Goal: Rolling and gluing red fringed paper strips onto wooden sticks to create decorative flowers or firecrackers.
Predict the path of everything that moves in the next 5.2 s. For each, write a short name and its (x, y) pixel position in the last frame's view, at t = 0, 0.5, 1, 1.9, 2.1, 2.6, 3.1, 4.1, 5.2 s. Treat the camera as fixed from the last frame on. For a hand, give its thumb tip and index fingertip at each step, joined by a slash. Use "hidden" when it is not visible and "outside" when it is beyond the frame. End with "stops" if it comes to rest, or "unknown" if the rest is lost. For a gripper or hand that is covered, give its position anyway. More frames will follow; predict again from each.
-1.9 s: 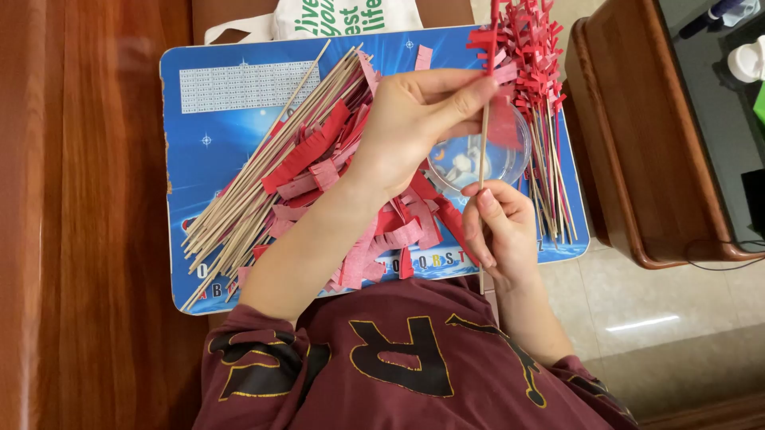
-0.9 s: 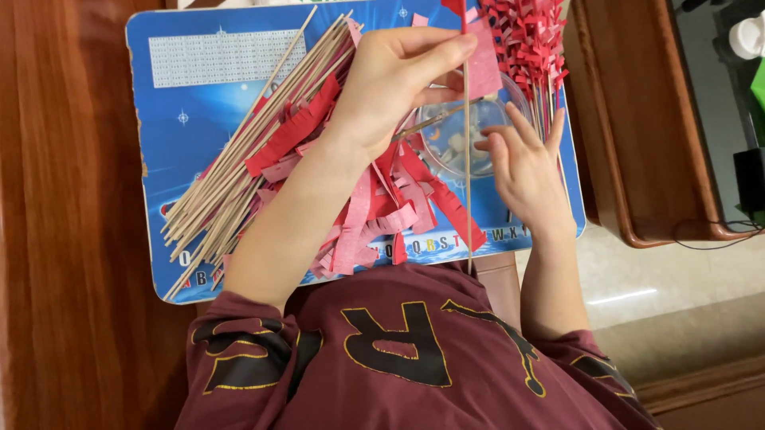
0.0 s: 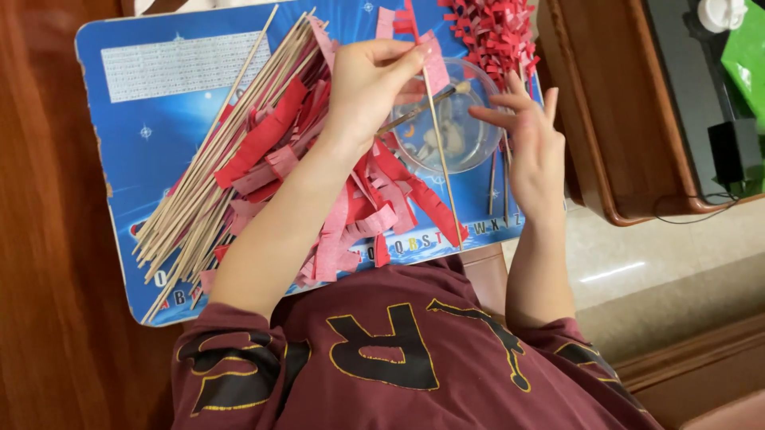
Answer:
wooden stick wrapped in red fringe: (430, 102) (450, 123) (441, 109) (443, 98) (445, 85) (452, 73) (464, 73) (478, 98) (468, 89)
left hand: (424, 50)/(430, 52) (437, 64)/(445, 68) (422, 42)/(433, 49) (429, 40)/(437, 48) (430, 31)/(435, 34) (430, 27)/(446, 25) (447, 45)/(470, 49) (466, 79)/(494, 75) (459, 72)/(482, 68)
right hand: (526, 108)/(494, 97) (521, 116)/(473, 97) (513, 157)/(500, 132) (513, 184)/(510, 164) (463, 186)/(477, 152) (474, 155)/(478, 145) (478, 164)/(476, 153) (493, 178)/(470, 170) (474, 174)/(483, 167)

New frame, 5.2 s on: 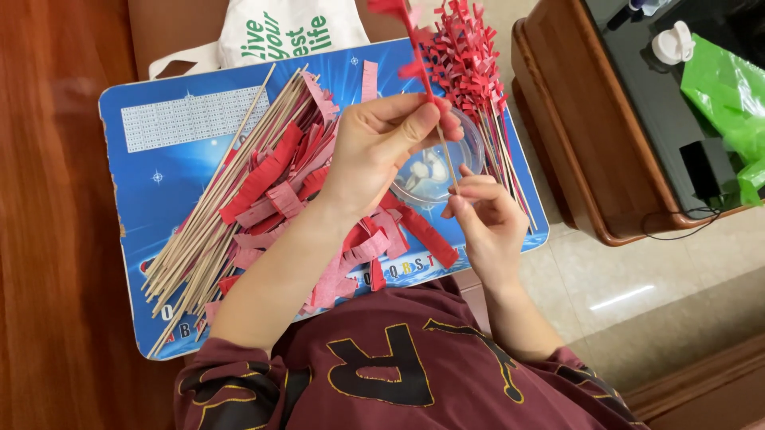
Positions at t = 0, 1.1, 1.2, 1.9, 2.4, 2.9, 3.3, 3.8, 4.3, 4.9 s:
wooden stick wrapped in red fringe: (439, 125) (436, 123) (468, 120) hidden hidden hidden hidden hidden hidden hidden
red-tinted wooden stick: (229, 148) (229, 148) (229, 148) (229, 148) (229, 148) (229, 148) (229, 148) (240, 142) (237, 142) (239, 116)
left hand: (426, 112)/(446, 108) (421, 105)/(444, 105) (411, 91)/(436, 80) (341, 52)/(375, 39) (323, 43)/(350, 40) (261, 101)/(256, 89) (267, 97)/(258, 99) (281, 94)/(282, 93) (267, 79)/(256, 78) (268, 68)/(261, 63)
right hand: (454, 199)/(461, 192) (460, 194)/(442, 205) (480, 181)/(461, 191) (524, 154)/(528, 158) (513, 161)/(520, 161) (497, 152)/(497, 148) (481, 159)/(478, 153) (484, 160)/(480, 154) (483, 158)/(481, 155) (477, 168)/(476, 159)

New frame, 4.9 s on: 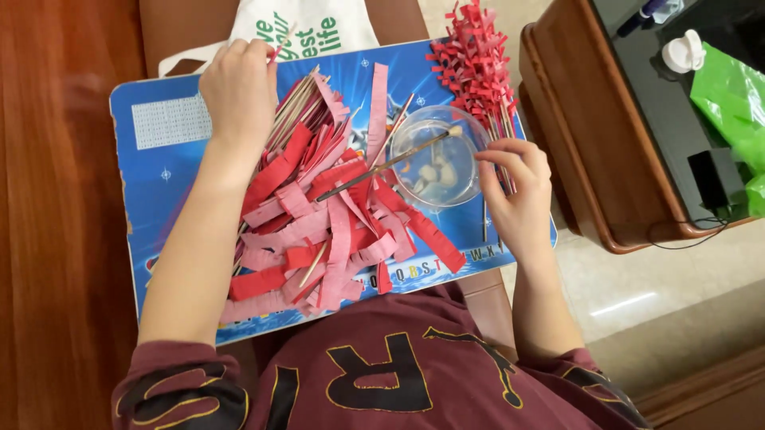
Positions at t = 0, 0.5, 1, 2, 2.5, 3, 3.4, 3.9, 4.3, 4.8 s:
red-tinted wooden stick: (245, 107) (475, 224) (554, 190) (529, 191) (527, 187) (525, 192) (509, 203) (519, 181) (531, 161) (565, 137)
red fringed paper strip: (279, 167) (279, 167) (269, 164) (250, 158) (196, 166) (371, 179) (473, 198) (459, 207) (448, 219) (382, 115)
left hand: (274, 60)/(267, 55) (574, 272)/(603, 254) (323, 121)/(316, 108) (269, 126)/(276, 96) (209, 104)/(196, 69) (401, 150)/(406, 99) (472, 190)/(484, 135) (465, 187)/(470, 178) (460, 184)/(470, 170) (374, 96)/(377, 83)
right hand: (483, 165)/(482, 155) (440, 232)/(460, 171) (562, 155)/(535, 168) (492, 151)/(477, 154) (513, 153)/(491, 159) (533, 171)/(513, 150) (479, 187)/(482, 178) (462, 192)/(486, 164) (462, 183)/(487, 153) (513, 194)/(497, 145)

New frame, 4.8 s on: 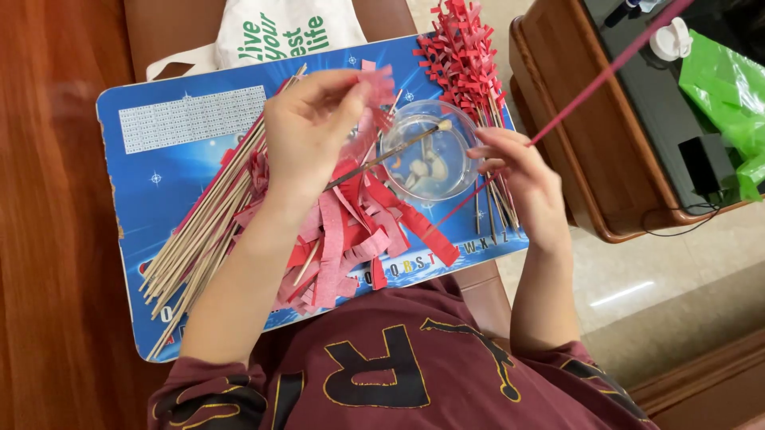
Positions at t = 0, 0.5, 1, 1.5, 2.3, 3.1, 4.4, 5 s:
red-tinted wooden stick: (552, 125) (491, 123) (434, 159) (440, 157) (434, 164) (428, 175) (417, 185) (419, 188)
red fringed paper strip: (368, 110) (409, 103) (387, 89) (419, 97) (426, 99) (420, 106) (404, 149) (409, 156)
left hand: (362, 93)/(364, 79) (375, 63)/(372, 56) (353, 51)/(368, 50) (385, 75)/(389, 50) (383, 78)/(396, 59) (386, 97)/(394, 81) (381, 103)/(395, 90) (385, 105)/(406, 89)
right hand: (505, 186)/(487, 138) (493, 184)/(487, 155) (446, 200)/(441, 164) (453, 197)/(447, 163) (452, 201)/(447, 167) (442, 215)/(442, 179) (439, 224)/(430, 187) (440, 224)/(427, 189)

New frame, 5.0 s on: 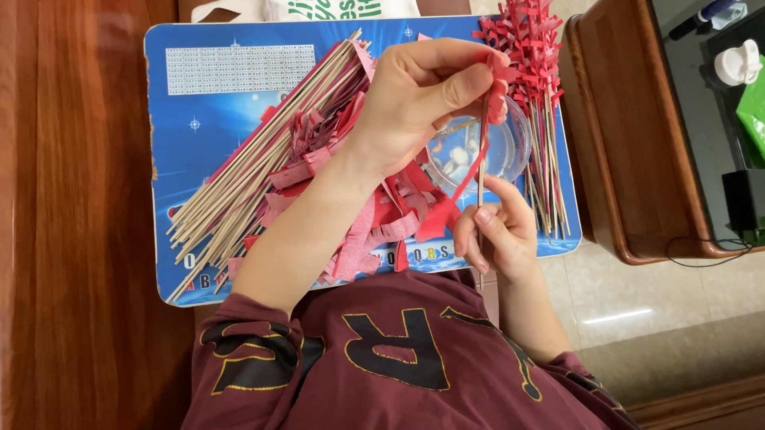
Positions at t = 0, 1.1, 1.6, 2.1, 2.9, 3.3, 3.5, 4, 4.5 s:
red-tinted wooden stick: (482, 170) (490, 158) (485, 159) (486, 164) (477, 177) (480, 171) (475, 180) (452, 145) (456, 134)
red fringed paper strip: (488, 131) (506, 123) (508, 123) (490, 141) (462, 150) (458, 144) (470, 162) (481, 86) (480, 69)
left hand: (477, 73)/(500, 60) (476, 66)/(491, 44) (476, 66)/(486, 51) (475, 67)/(493, 59) (470, 70)/(499, 82) (477, 75)/(500, 92) (477, 93)/(495, 112) (439, 35)/(455, 22) (447, 35)/(463, 20)
right hand: (487, 211)/(481, 173) (481, 195)/(489, 158) (483, 204)/(488, 165) (478, 206)/(476, 171) (482, 222)/(478, 180) (483, 217)/(479, 179) (479, 220)/(470, 184) (450, 223)/(450, 184) (455, 209)/(451, 185)

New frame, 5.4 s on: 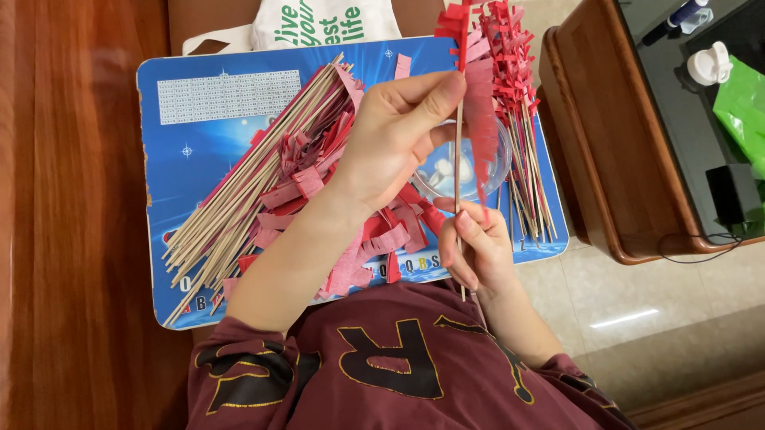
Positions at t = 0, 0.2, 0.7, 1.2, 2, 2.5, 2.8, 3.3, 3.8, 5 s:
red-tinted wooden stick: (458, 149) (463, 150) (449, 145) (454, 140) (462, 146) (457, 144) (465, 144) (475, 151) (464, 139) (473, 139)
red fringed paper strip: (480, 102) (483, 108) (466, 95) (474, 93) (485, 99) (482, 103) (489, 101) (494, 111) (483, 101) (491, 101)
left hand: (446, 88)/(474, 84) (450, 97)/(479, 90) (436, 72)/(462, 62) (440, 75)/(455, 57) (449, 83)/(470, 71) (458, 85)/(463, 76) (457, 88)/(476, 80) (466, 109)/(491, 106) (460, 87)/(471, 82) (470, 100)/(482, 94)
right hand: (469, 213)/(440, 200) (475, 217)/(444, 207) (455, 207)/(443, 187) (461, 204)/(445, 190) (470, 208)/(449, 196) (458, 208)/(437, 192) (466, 207)/(441, 194) (481, 221)/(451, 217) (463, 207)/(445, 187) (474, 197)/(460, 167)

